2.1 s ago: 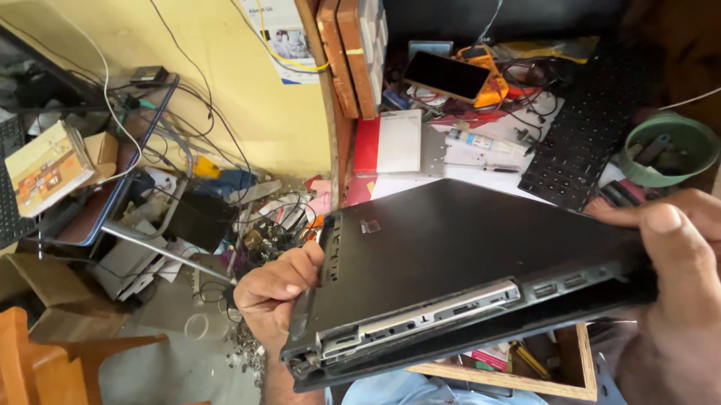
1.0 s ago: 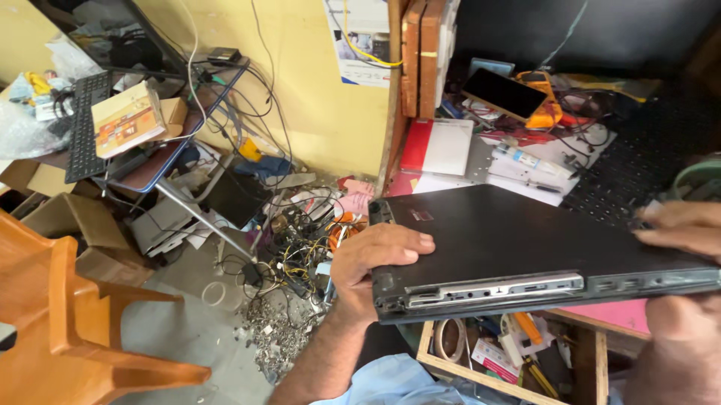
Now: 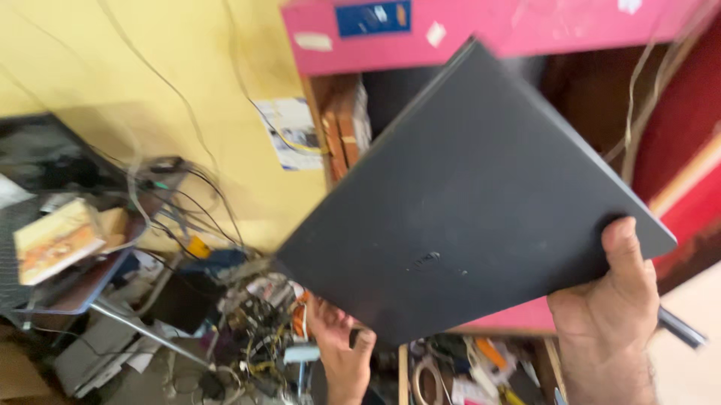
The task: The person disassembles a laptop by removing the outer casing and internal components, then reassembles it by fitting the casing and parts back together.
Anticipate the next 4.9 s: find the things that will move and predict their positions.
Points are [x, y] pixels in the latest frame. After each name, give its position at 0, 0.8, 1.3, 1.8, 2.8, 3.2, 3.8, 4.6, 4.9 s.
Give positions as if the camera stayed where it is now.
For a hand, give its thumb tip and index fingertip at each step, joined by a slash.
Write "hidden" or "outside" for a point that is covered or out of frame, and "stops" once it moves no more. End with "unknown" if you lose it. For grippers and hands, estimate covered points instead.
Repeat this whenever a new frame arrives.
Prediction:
black Dell laptop: [467, 208] [441, 309] [445, 306] [456, 289] [464, 290] [475, 289] [469, 277] [457, 264] [455, 264]
left hand: [373, 332]/[318, 288] [360, 301]/[352, 290] [375, 288]/[358, 275] [434, 342]/[412, 280] [431, 375]/[462, 317] [442, 328]/[452, 310] [411, 204]/[414, 207] [365, 183]/[354, 182] [346, 179]/[335, 185]
right hand: [625, 224]/[604, 200] [556, 350]/[554, 328] [553, 353]/[562, 330] [565, 335]/[572, 316] [594, 363]/[547, 329] [539, 365]/[549, 340] [550, 349]/[559, 321] stops

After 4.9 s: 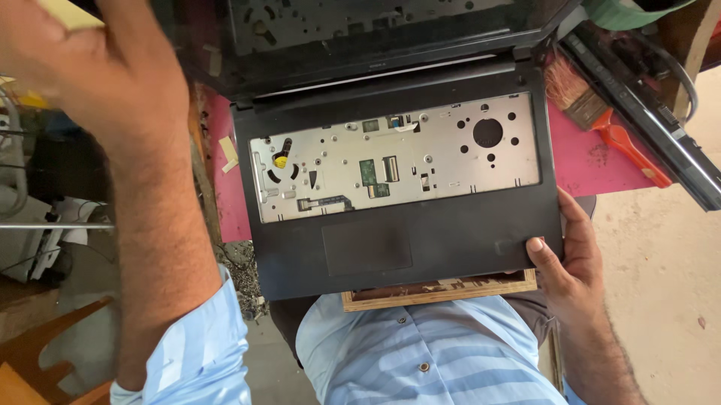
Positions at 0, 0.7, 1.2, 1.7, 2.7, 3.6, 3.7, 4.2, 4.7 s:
black Dell laptop: [392, 141] [378, 144] [374, 143] [378, 143] [370, 140] [372, 150] [369, 149] [375, 140] [374, 147]
left hand: outside/[101, 7] [150, 66]/[182, 96] [157, 88]/[188, 116] [159, 91]/[194, 125] [138, 109]/[181, 132] [133, 108]/[163, 124] [136, 112]/[168, 132] [156, 87]/[183, 108] [159, 80]/[189, 101]
right hand: [533, 238]/[549, 188] [525, 234]/[540, 186] [541, 234]/[551, 187] [579, 197]/[596, 175] [495, 177]/[520, 124] [507, 172]/[527, 111] [510, 169]/[535, 114] [575, 213]/[577, 214] [557, 218]/[562, 209]

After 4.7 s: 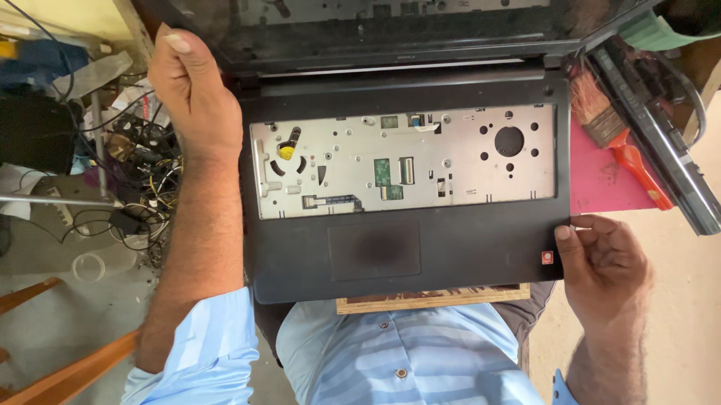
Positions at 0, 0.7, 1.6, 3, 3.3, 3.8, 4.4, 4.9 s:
black Dell laptop: [400, 141] [398, 138] [411, 138] [417, 142] [420, 142] [421, 144] [420, 151] [417, 159]
left hand: [180, 38]/[204, 68] [175, 41]/[201, 74] [185, 46]/[211, 80] [194, 36]/[212, 68] [202, 38]/[219, 67] [204, 38]/[224, 68] [210, 38]/[228, 64] [212, 43]/[231, 65]
right hand: [565, 230]/[570, 221] [565, 231]/[572, 223] [553, 249]/[536, 235] [574, 228]/[584, 224] [575, 228]/[589, 218] [581, 223]/[591, 219] [514, 225]/[515, 214] [470, 215]/[467, 197]

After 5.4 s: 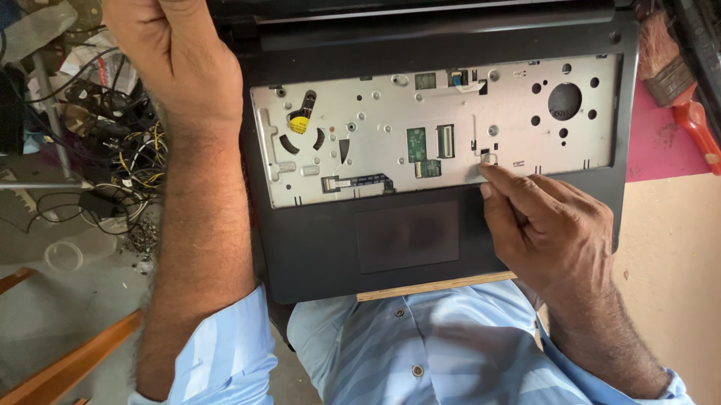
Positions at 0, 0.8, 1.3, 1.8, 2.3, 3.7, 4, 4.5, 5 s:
black Dell laptop: [434, 129] [424, 127] [423, 111] [490, 116] [461, 175] [435, 176] [530, 165] [502, 228] [423, 194]
silver optical drive: hidden hidden hidden hidden hidden hidden hidden outside [697, 216]
left hand: outside/[196, 32] outside/[188, 22] outside/[131, 18] unknown
right hand: [487, 185]/[488, 167] [522, 185]/[510, 166] [579, 237]/[597, 214] [571, 249]/[562, 211] [564, 248]/[544, 216] [553, 231]/[546, 206] [689, 254]/[690, 204] outside [614, 98]/[609, 49]

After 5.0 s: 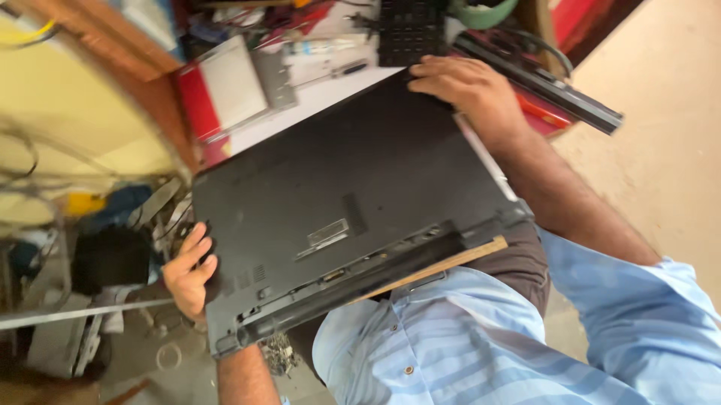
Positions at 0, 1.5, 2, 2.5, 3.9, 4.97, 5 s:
black Dell laptop: [349, 208] [348, 165] [341, 161] [331, 170] [338, 159] [327, 161] [325, 162]
silver optical drive: [487, 160] [446, 131] stops
left hand: [231, 257]/[209, 260] [224, 231]/[227, 187] [276, 269]/[238, 262] [266, 277]/[230, 264] [265, 269]/[233, 254] [257, 258]/[229, 245] [257, 258]/[228, 245]
right hand: [438, 108]/[417, 85] [477, 210]/[484, 181] [489, 196]/[502, 166] [481, 204]/[514, 177] [467, 210]/[478, 167] [347, 222]/[329, 198] [344, 220]/[325, 200]

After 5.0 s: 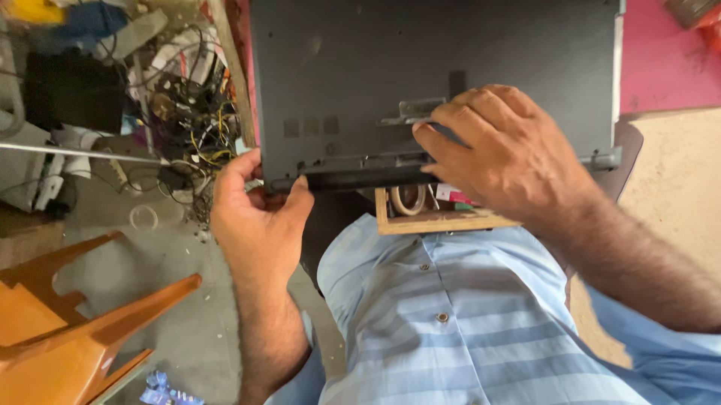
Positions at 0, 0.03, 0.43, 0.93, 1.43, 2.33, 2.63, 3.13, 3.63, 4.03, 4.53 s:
black Dell laptop: [437, 79] [435, 80] [436, 80] [424, 89] [415, 86] [434, 88] [429, 100] [427, 113] [427, 108] stops
silver optical drive: [617, 68] [617, 68] [617, 68] [617, 68] [617, 68] [617, 68] [617, 68] [622, 113] [629, 106] [671, 108] outside
left hand: [300, 180]/[270, 153] [300, 179]/[269, 152] [347, 175]/[292, 144] [422, 185]/[420, 163] [422, 167]/[422, 155] [415, 191]/[410, 169] [389, 186]/[392, 179] [385, 194]/[391, 184] stops
right hand: [434, 170]/[425, 132] [432, 166]/[421, 132] [441, 166]/[431, 145] [507, 205]/[579, 144] [551, 192]/[649, 142] [615, 219]/[662, 145] [620, 199]/[617, 165] [608, 183]/[610, 131] [607, 172]/[637, 120] [715, 161]/outside outside

